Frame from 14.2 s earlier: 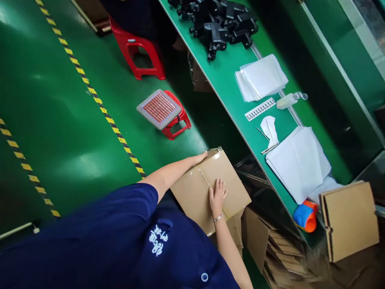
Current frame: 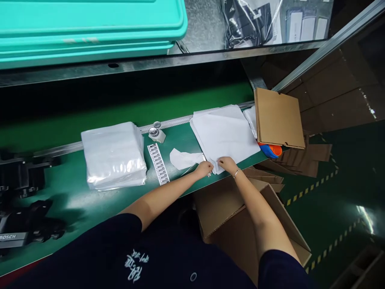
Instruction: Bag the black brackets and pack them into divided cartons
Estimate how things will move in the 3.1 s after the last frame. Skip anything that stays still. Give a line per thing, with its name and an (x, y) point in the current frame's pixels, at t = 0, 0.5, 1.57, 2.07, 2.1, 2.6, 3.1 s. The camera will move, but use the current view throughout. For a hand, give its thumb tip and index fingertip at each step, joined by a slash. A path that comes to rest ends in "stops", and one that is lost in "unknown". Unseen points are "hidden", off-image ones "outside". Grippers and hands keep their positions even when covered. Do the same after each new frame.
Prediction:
open cardboard carton: (250, 225) (250, 225) (250, 225) (264, 265) (264, 263) (260, 249) (267, 240)
white liner sheet: (225, 135) (225, 136) (246, 161) (242, 229) (240, 230) (226, 207) (222, 201)
left hand: (214, 167)/(214, 170) (217, 163)/(216, 166) (216, 170)/(215, 172) (228, 231)/(227, 213) (227, 233)/(227, 213) (218, 224)/(220, 209) (219, 227)/(223, 213)
right hand: (216, 164)/(218, 164) (220, 163)/(217, 164) (259, 208)/(253, 206) (226, 251)/(227, 247) (224, 246)/(225, 243) (216, 213)/(217, 208) (212, 196)/(218, 186)

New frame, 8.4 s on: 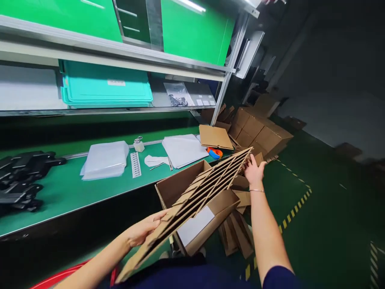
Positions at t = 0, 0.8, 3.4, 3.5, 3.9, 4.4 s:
cardboard divider grid: (192, 205) (197, 190) (196, 198) stops
right hand: (262, 161)/(249, 158) (222, 168)/(221, 164) (211, 177)/(204, 167) (211, 178)/(206, 167) (201, 189)/(203, 181) (205, 184)/(207, 177)

